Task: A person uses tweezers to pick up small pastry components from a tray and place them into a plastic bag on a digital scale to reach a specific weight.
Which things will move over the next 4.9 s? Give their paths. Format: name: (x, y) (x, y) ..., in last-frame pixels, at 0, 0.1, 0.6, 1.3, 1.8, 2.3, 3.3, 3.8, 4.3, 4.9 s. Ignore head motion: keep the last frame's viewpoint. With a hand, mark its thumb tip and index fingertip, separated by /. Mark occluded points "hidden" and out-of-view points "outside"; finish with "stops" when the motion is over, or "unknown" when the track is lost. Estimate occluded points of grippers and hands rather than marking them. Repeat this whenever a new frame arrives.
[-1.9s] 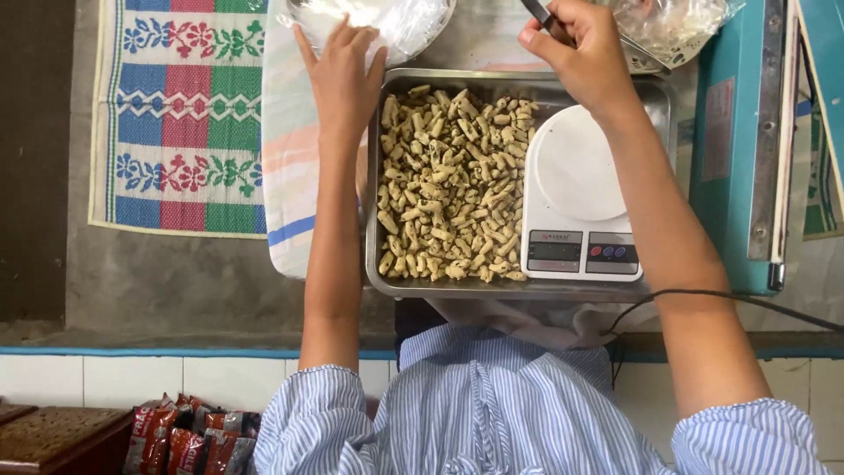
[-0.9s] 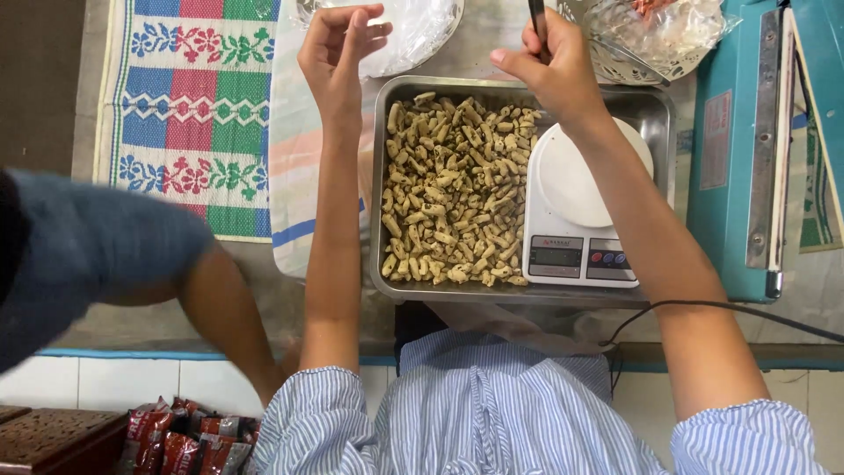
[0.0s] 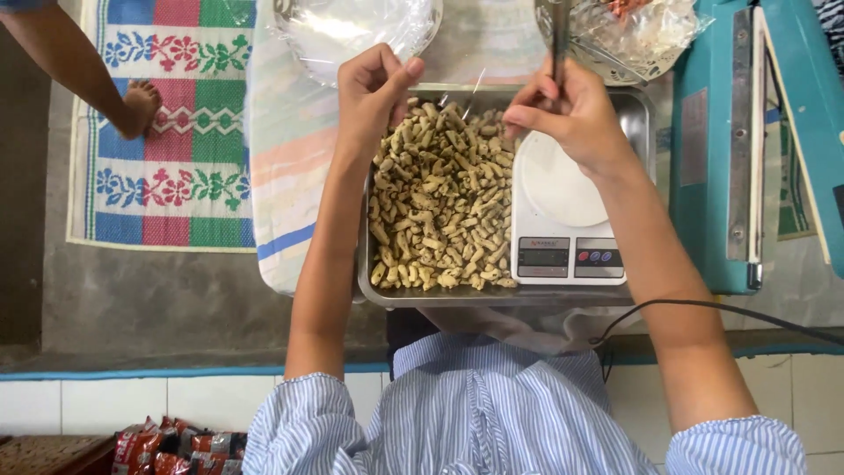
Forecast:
metal tweezers: (559, 37) (597, 46) (579, 77) (550, 96) (544, 103) (551, 111) (564, 118) (581, 113) (565, 111) (559, 122)
small clear plastic bag: (455, 99) (469, 97) (504, 115) (475, 102) (472, 106) (486, 114) (475, 163) (486, 151) (492, 150) (493, 141)
left hand: (418, 64)/(400, 89) (423, 66)/(413, 101) (490, 132)/(496, 126) (459, 74)/(482, 66) (454, 73)/(479, 65) (460, 85)/(477, 90) (486, 138)/(473, 163) (491, 142)/(476, 161) (494, 157)/(504, 137) (494, 156)/(505, 135)
right hand: (509, 115)/(553, 101) (532, 107)/(572, 107) (512, 127)/(553, 133) (503, 150)/(540, 144) (500, 155)/(536, 149) (515, 139)/(553, 149) (520, 127)/(512, 129) (528, 133)/(527, 125) (517, 144)/(521, 139) (513, 142)/(518, 132)

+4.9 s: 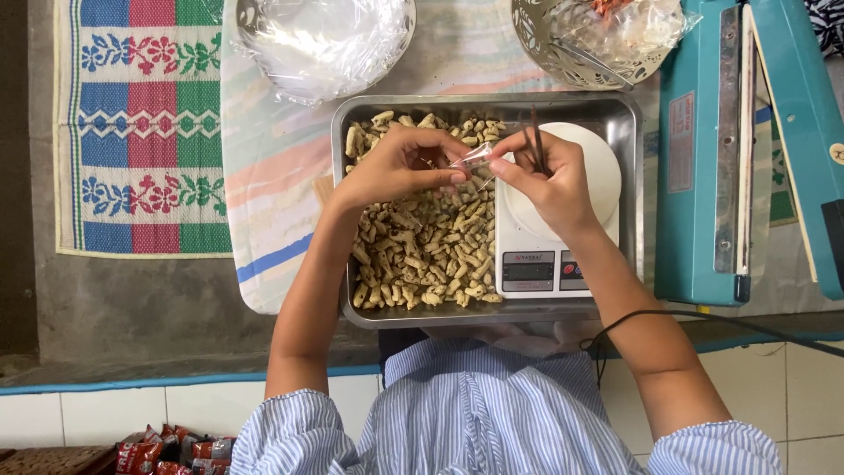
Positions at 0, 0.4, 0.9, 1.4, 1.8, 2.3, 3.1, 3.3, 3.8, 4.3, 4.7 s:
metal tweezers: (537, 142) (515, 163) (586, 107) (582, 111) (569, 118) (567, 118) (571, 121) (582, 117) (558, 137) (547, 146) (544, 146)
small clear plastic bag: (468, 164) (473, 168) (482, 130) (477, 129) (477, 129) (474, 128) (468, 139) (471, 139) (458, 142) (459, 133) (458, 142)
left hand: (469, 182)/(479, 158) (465, 182)/(471, 167) (450, 143)/(448, 122) (440, 124)/(437, 140) (447, 140)/(445, 121) (448, 143)/(445, 117) (456, 152)/(448, 139) (458, 160)/(452, 141) (420, 123)/(466, 147) (449, 155)/(446, 154) (451, 163)/(439, 170)
right hand: (490, 163)/(495, 152) (478, 185)/(474, 173) (555, 116)/(533, 118) (555, 114)/(528, 122) (544, 118)/(521, 125) (543, 118)/(518, 128) (545, 119)/(519, 130) (559, 116)/(527, 123) (533, 128)/(511, 137) (518, 137)/(512, 171) (519, 134)/(499, 153)

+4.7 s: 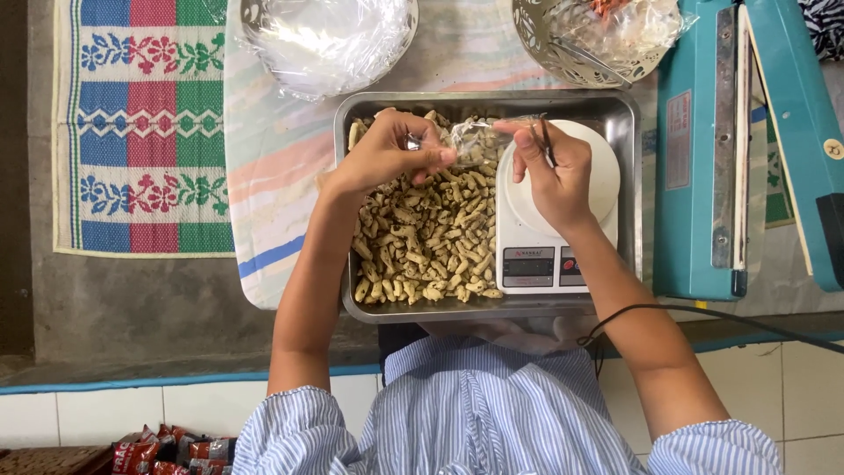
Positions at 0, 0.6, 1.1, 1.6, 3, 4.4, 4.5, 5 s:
metal tweezers: (546, 140) (557, 129) (589, 112) (570, 110) (565, 110) (524, 156) (518, 156) (536, 111)
small clear plastic bag: (462, 136) (465, 128) (475, 125) (480, 125) (465, 110) (443, 171) (444, 166) (410, 142)
left hand: (454, 156)/(443, 164) (450, 139)/(436, 145) (452, 136)/(446, 125) (459, 149)/(455, 131) (423, 98)/(428, 102) (469, 194)/(483, 149) (464, 201)/(481, 150) (440, 151)/(454, 131)
right hand: (522, 128)/(502, 146) (533, 121)/(512, 133) (543, 114)/(533, 122) (541, 111)/(540, 118) (541, 118)/(529, 96) (497, 161)/(478, 153) (492, 161)/(471, 152) (532, 120)/(530, 111)

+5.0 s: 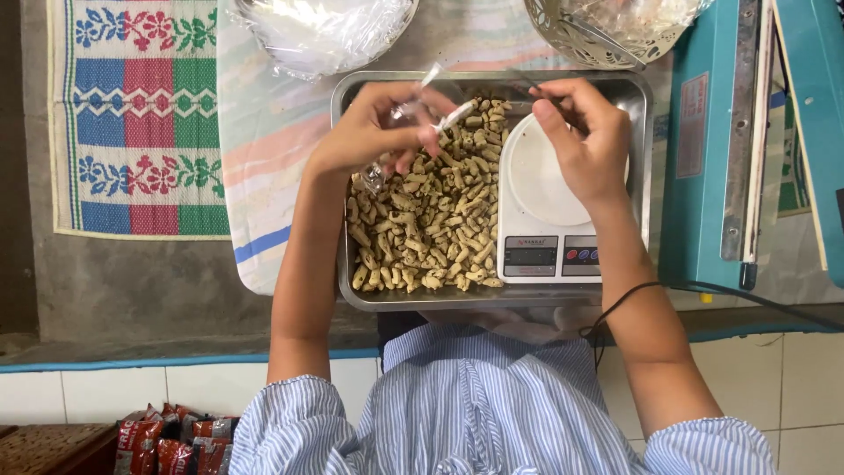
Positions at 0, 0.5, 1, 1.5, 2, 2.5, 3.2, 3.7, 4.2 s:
metal tweezers: (543, 94) (493, 137) (492, 150) (484, 143) (498, 139) (498, 134) (506, 149) (511, 143) (509, 151)
small clear plastic bag: (409, 125) (387, 117) (387, 118) (386, 119) (387, 117) (403, 114) (416, 109) (413, 107) (411, 91)
small pastry stick: hidden hidden hidden (438, 135) (450, 136) (448, 135) (451, 141) (448, 142) (454, 148)
left hand: (440, 135)/(455, 115) (396, 71)/(438, 90) (410, 77)/(439, 87) (402, 73)/(439, 92) (403, 74)/(438, 90) (414, 83)/(446, 108) (435, 101)/(439, 96) (425, 84)/(443, 90) (426, 78)/(440, 72)
right hand: (538, 104)/(537, 93) (488, 143)/(488, 137) (481, 150)/(482, 144) (483, 143)/(481, 141) (493, 141)/(495, 135) (500, 135)/(499, 133) (499, 151)/(499, 146) (498, 142)/(498, 142) (507, 152)/(506, 153)

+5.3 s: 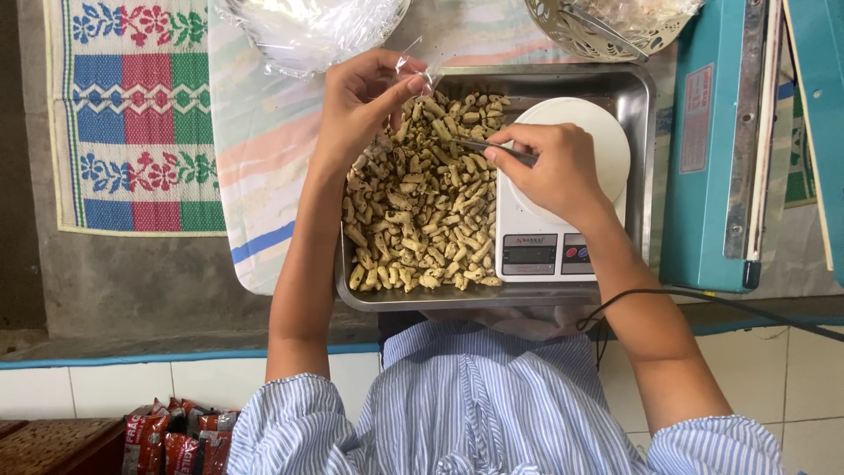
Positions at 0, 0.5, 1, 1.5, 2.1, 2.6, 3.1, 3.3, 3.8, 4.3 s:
metal tweezers: (498, 149) (532, 98) (529, 100) (522, 101) (521, 102) (519, 102) (517, 101) (513, 103) (493, 121) (502, 125)
small clear plastic bag: (406, 92) (417, 99) (421, 102) (424, 103) (421, 102) (427, 102) (427, 102) (427, 104) (418, 117) (424, 125)
small pastry stick: (446, 135) (480, 79) (479, 82) (472, 86) (473, 88) (469, 89) (470, 87) (466, 89) (448, 112) (448, 122)
left hand: (423, 81)/(423, 72) (431, 93)/(433, 88) (440, 109)/(438, 102) (443, 110)/(437, 100) (436, 99)/(430, 87) (440, 107)/(432, 97) (444, 112)/(438, 97) (443, 105)/(441, 97) (455, 122)/(453, 103) (453, 127)/(458, 117)
right hand: (489, 151)/(490, 150) (540, 104)/(539, 96) (541, 102)/(539, 97) (531, 100)/(530, 94) (531, 101)/(530, 96) (529, 101)/(525, 97) (528, 100)/(525, 95) (525, 100)/(520, 98) (511, 110)/(498, 114) (507, 128)/(510, 123)

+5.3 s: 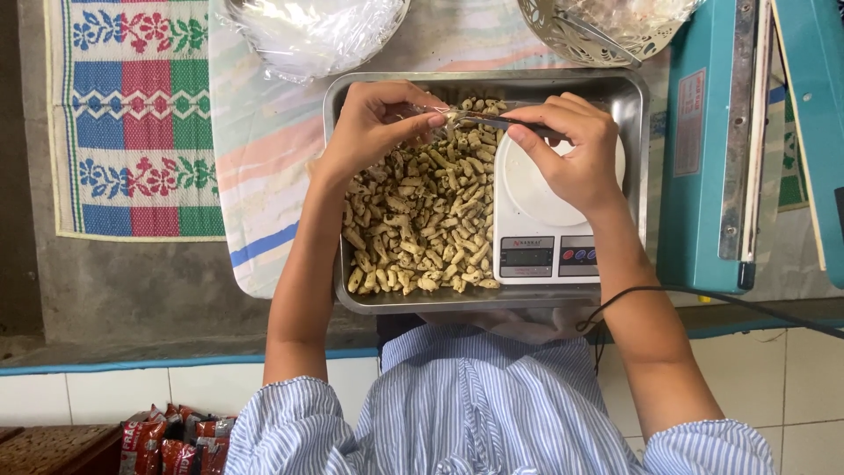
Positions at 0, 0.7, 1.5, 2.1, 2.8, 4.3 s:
metal tweezers: (501, 121) (486, 134) (500, 141) (498, 151) (498, 137) (528, 106)
small clear plastic bag: (427, 123) (431, 137) (434, 137) (389, 92) (387, 90) (418, 100)
long curved pastry stick: hidden hidden hidden (449, 156) (450, 136) (474, 99)
left hand: (444, 121)/(446, 116) (441, 139)/(459, 127) (445, 130)/(457, 126) (392, 64)/(402, 49) (395, 59)/(396, 57) (419, 77)/(431, 81)
right hand: (508, 125)/(506, 119) (495, 134)/(493, 130) (486, 150)/(483, 136) (495, 150)/(492, 152) (505, 137)/(501, 134) (544, 112)/(539, 113)

